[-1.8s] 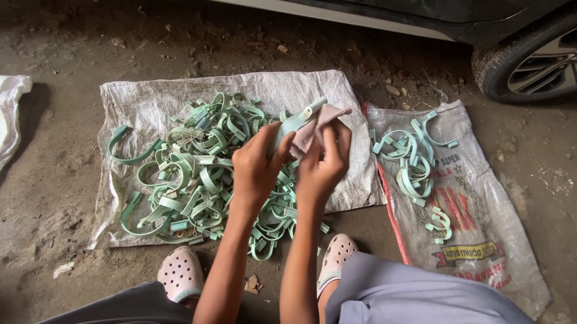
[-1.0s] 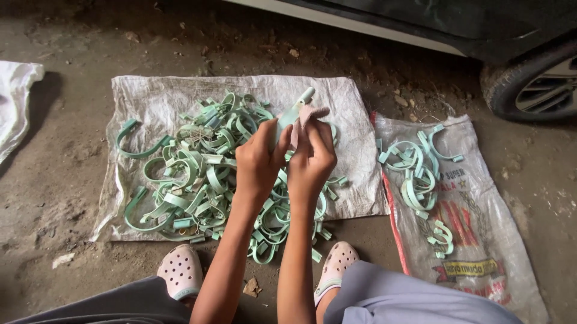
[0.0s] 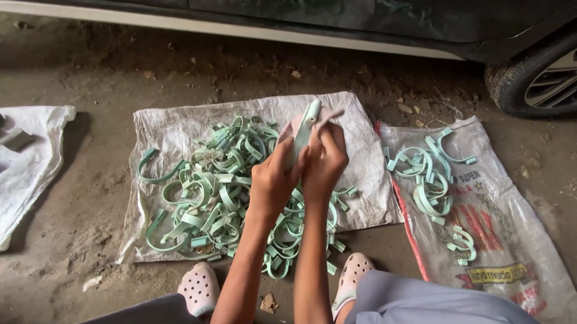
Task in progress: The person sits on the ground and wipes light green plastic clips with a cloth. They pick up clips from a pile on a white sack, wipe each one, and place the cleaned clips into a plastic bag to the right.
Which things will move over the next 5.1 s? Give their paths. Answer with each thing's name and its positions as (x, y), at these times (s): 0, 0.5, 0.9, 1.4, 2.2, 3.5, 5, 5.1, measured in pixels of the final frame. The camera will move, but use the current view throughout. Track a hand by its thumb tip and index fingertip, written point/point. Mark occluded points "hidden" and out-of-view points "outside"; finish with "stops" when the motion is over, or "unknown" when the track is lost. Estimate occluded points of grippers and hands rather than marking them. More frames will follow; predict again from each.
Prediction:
pink cloth: (320, 121) (318, 115) (327, 148) (321, 140) (328, 157) (337, 178) (299, 135) (320, 134)
light green plastic clip: (303, 131) (295, 137) (291, 158) (293, 174) (284, 183) (264, 173) (268, 152) (252, 133)
left hand: (307, 153)/(296, 144) (298, 150)/(289, 145) (284, 148)/(293, 150) (282, 147)/(277, 177) (277, 163)/(283, 165) (263, 156)/(267, 160) (276, 156)/(268, 144) (256, 145)/(253, 135)
right hand: (314, 130)/(308, 127) (311, 127)/(309, 113) (342, 141)/(345, 130) (360, 151)/(355, 139) (349, 150)/(339, 159) (361, 154)/(343, 149) (312, 145)/(312, 126) (337, 144)/(331, 136)

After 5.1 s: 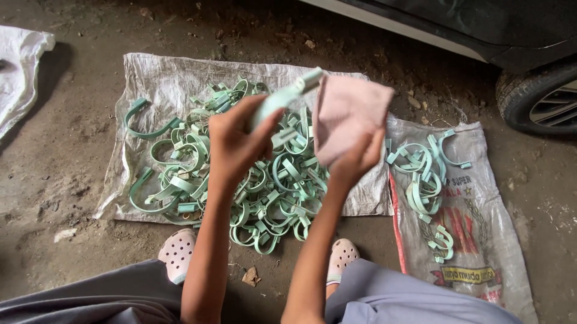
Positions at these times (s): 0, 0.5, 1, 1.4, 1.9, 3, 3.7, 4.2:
pink cloth: (348, 115) (337, 122) (374, 121) (355, 135) (373, 146) (393, 154) (343, 114) (393, 141)
light green plastic clip: (278, 101) (289, 109) (276, 122) (276, 132) (300, 131) (315, 136) (322, 134) (314, 129)
left hand: (281, 115)/(278, 103) (265, 111)/(278, 89) (241, 94)/(263, 88) (235, 101)/(270, 89) (271, 101)/(298, 83) (307, 127)/(314, 119) (320, 139)/(323, 122) (317, 146)/(324, 133)
right hand: (366, 130)/(360, 119) (375, 134)/(377, 115) (375, 142)/(390, 122) (373, 152)/(387, 133) (391, 160)/(410, 145) (434, 150)/(440, 144) (364, 132)/(379, 113) (407, 151)/(413, 137)

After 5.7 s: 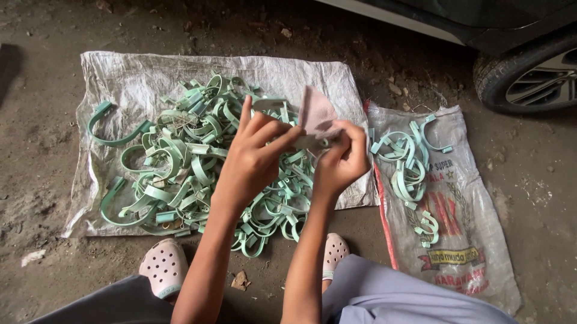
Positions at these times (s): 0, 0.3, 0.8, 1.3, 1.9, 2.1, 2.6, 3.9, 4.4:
pink cloth: (318, 115) (316, 120) (334, 122) (398, 156) (444, 166) (360, 136) (257, 105) (276, 107) (365, 145)
light green plastic clip: (288, 126) (291, 126) (301, 126) (301, 139) (297, 128) (301, 113) (307, 123) (298, 124) (259, 121)
left hand: (280, 138)/(299, 126) (283, 137)/(303, 127) (293, 136)/(305, 126) (288, 131)/(297, 118) (279, 116)/(289, 104) (281, 118)/(287, 102) (295, 130)/(298, 113) (278, 133)/(281, 117) (219, 115)/(232, 92)
right hand: (343, 133)/(332, 127) (347, 131)/(335, 124) (368, 133)/(364, 128) (425, 153)/(430, 147) (441, 156)/(447, 149) (384, 145)/(397, 143) (331, 136)/(342, 130) (302, 137)/(300, 124) (407, 154)/(408, 142)

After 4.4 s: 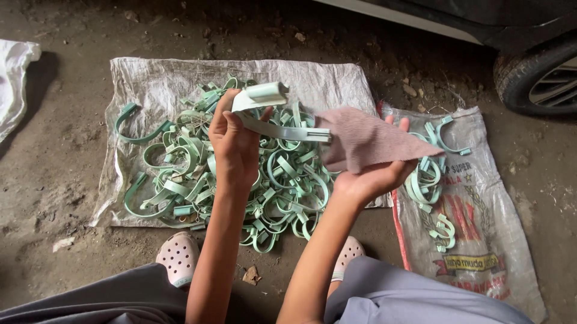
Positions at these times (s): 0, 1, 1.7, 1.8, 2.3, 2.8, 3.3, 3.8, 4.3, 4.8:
pink cloth: (370, 140) (514, 230) (332, 126) (298, 139) (224, 123) (218, 116) (233, 123) (238, 122) (275, 142) (384, 181)
light green plastic clip: (266, 115) (323, 92) (277, 123) (258, 120) (251, 116) (252, 113) (259, 112) (257, 110) (232, 123) (409, 122)
left hand: (228, 110)/(241, 89) (335, 92)/(356, 88) (234, 149)/(243, 120) (216, 121)/(212, 96) (194, 124)/(187, 104) (202, 125)/(188, 108) (218, 123)/(203, 104) (210, 117)/(202, 97) (202, 114)/(197, 95) (243, 120)/(218, 86)
right hand: (410, 149)/(412, 137) outside/(559, 171) (366, 86)/(350, 80) (339, 81)/(328, 82) (213, 105)/(206, 100) (208, 109)/(197, 111) (238, 108)/(227, 111) (239, 106)/(231, 109) (264, 96)/(270, 88) (430, 159)/(422, 159)

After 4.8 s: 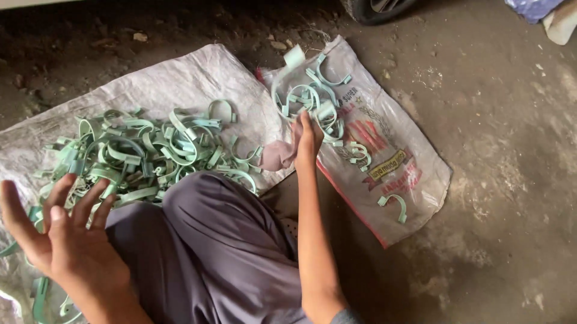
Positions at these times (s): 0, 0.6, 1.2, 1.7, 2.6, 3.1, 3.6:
pink cloth: (279, 154) (310, 155) (239, 133) (216, 148) (93, 233) (105, 241) (64, 222)
light green plastic clip: (284, 83) (322, 122) (326, 135) stops
light green plastic clip: (222, 111) (222, 111) (222, 111) (244, 93) (24, 144) (48, 203) (13, 207)
left hand: (61, 208)/(8, 185) (69, 200)/(19, 180) (86, 177)/(58, 162) (78, 177)/(58, 159) (2, 248)/outside outside outside
right hand: (303, 117)/(300, 119) (326, 124)/(320, 136) (235, 125)/(233, 112) (260, 114)/(258, 101) (55, 186)/(36, 164) (74, 220)/(51, 210) (42, 181)/(44, 178)

